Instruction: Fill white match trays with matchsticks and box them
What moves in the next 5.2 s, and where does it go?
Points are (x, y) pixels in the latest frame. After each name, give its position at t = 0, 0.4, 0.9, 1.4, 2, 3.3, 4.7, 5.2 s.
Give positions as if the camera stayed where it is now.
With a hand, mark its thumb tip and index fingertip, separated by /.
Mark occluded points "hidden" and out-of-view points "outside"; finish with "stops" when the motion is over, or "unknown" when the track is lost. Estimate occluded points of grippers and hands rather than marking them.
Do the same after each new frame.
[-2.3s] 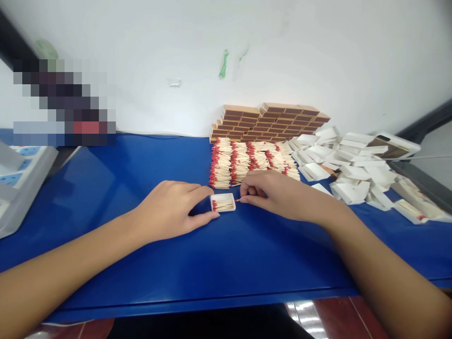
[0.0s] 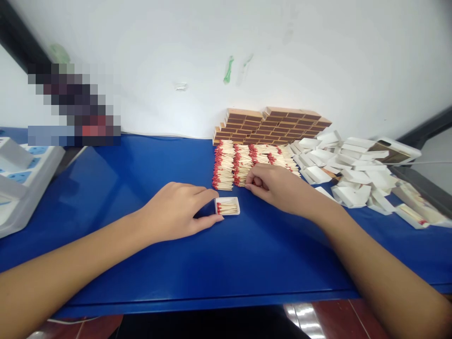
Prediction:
red-tipped matchstick: (244, 186) (243, 187) (226, 205) hidden hidden hidden hidden hidden
red-tipped matchstick: hidden hidden hidden hidden hidden (244, 191) (230, 201) hidden
right hand: (252, 186)/(252, 190) (251, 187)/(253, 190) (234, 208)/(235, 210) (237, 203)/(235, 207) (254, 184)/(254, 189) (248, 189)/(253, 193) (239, 195)/(242, 199) (250, 189)/(254, 194)

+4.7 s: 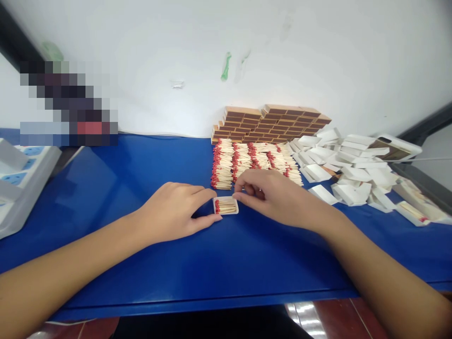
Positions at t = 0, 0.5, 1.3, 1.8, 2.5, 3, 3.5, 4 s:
red-tipped matchstick: hidden (241, 189) (242, 192) (241, 193) (241, 193) (226, 204) hidden hidden
right hand: (237, 194)/(241, 198) (249, 188)/(253, 193) (251, 195)/(260, 201) (248, 194)/(256, 200) (243, 191)/(249, 198) (228, 205)/(234, 209) (250, 182)/(250, 187) (247, 184)/(249, 190)

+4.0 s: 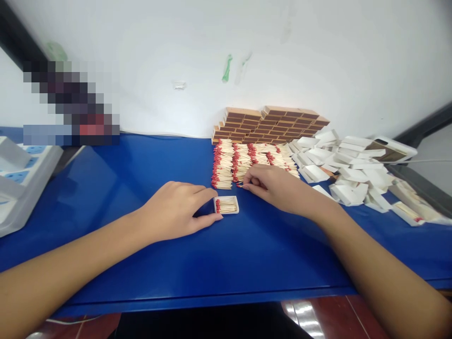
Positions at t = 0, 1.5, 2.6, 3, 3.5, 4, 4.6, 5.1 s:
red-tipped matchstick: (242, 186) (242, 186) (243, 187) (225, 202) hidden hidden hidden hidden
red-tipped matchstick: hidden hidden hidden hidden hidden (242, 184) (239, 185) (229, 198)
right hand: (247, 184)/(249, 190) (248, 183)/(250, 189) (249, 190)/(253, 192) (231, 204)/(234, 207) (250, 183)/(250, 186) (248, 183)/(248, 186) (245, 184)/(247, 190) (238, 197)/(240, 200)

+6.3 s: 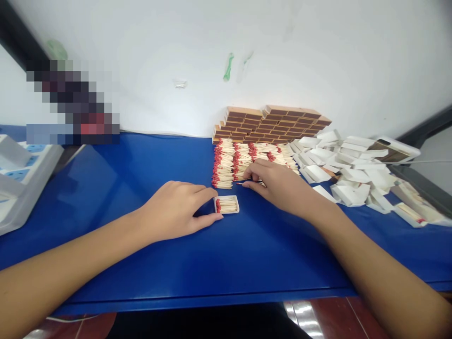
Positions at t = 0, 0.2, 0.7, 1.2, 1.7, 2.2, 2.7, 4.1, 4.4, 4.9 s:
red-tipped matchstick: (242, 184) (242, 183) (242, 185) (246, 201) (242, 191) (242, 190) (232, 194) hidden hidden hidden
red-tipped matchstick: hidden hidden hidden hidden hidden hidden hidden (240, 184) (240, 183) (226, 198)
right hand: (246, 182)/(248, 183) (247, 182)/(248, 184) (246, 181)/(249, 187) (244, 199)/(248, 189) (244, 189)/(250, 194) (244, 191)/(248, 194) (239, 192)/(241, 197) (246, 181)/(248, 187) (247, 182)/(249, 187) (232, 201)/(234, 204)

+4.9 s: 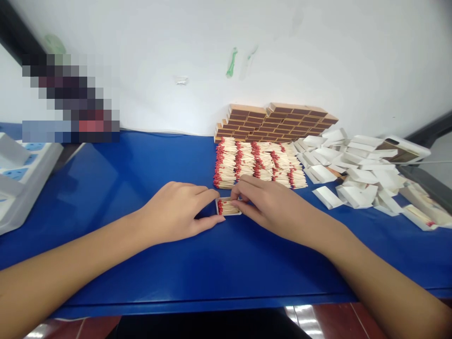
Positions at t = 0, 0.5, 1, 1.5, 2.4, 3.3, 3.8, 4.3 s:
red-tipped matchstick: hidden hidden hidden (243, 182) (243, 181) (242, 180) (238, 189) (228, 199)
right hand: (234, 202)/(236, 205) (237, 202)/(239, 206) (234, 202)/(235, 206) (246, 185)/(245, 189) (248, 181)/(244, 183) (249, 179)/(250, 185) (245, 189)/(247, 193) (236, 199)/(238, 201)

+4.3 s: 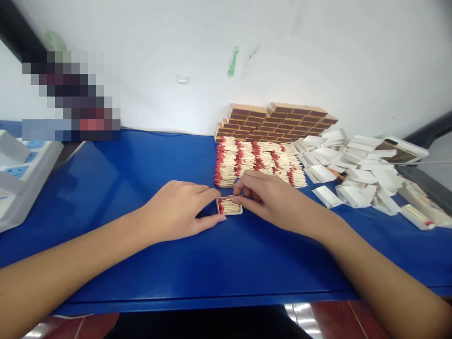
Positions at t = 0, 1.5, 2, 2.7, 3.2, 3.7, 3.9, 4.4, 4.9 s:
left hand: (222, 214)/(215, 203) (222, 214)/(214, 203) (222, 214)/(213, 205) (222, 215)/(213, 205) (223, 215)/(213, 205) (221, 214)/(213, 204) (222, 215)/(214, 203) (221, 214)/(213, 204) (219, 205)/(218, 192)
right hand: (237, 198)/(239, 200) (246, 186)/(248, 190) (239, 201)/(239, 204) (235, 198)/(236, 202) (233, 204)/(236, 207) (250, 181)/(255, 185) (249, 190)/(254, 190) (249, 186)/(253, 191) (307, 143)/(308, 149)

